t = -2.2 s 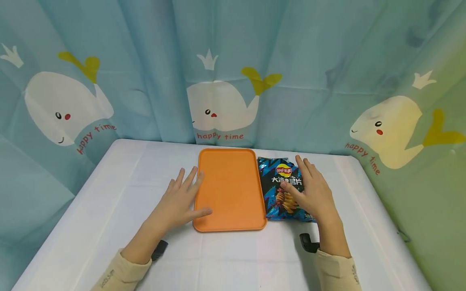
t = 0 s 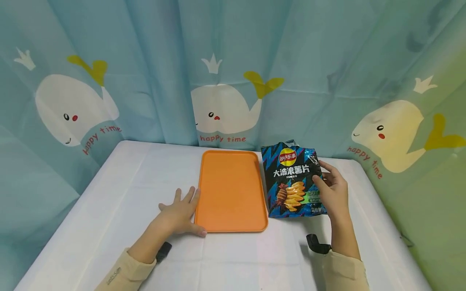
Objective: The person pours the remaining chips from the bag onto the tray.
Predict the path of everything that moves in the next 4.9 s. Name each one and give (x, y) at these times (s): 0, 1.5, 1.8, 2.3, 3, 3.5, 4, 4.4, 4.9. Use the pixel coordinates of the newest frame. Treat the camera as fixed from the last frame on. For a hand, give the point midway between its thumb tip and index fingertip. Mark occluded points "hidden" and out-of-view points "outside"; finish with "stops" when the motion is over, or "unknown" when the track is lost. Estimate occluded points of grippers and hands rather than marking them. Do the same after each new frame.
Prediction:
blue Lay's chip bag: (293, 180) (275, 170) (270, 169) (266, 167) (264, 171) (265, 170) (263, 170) (262, 174) (264, 174)
right hand: (318, 168) (292, 152) (286, 149) (277, 145) (262, 149) (257, 148) stops

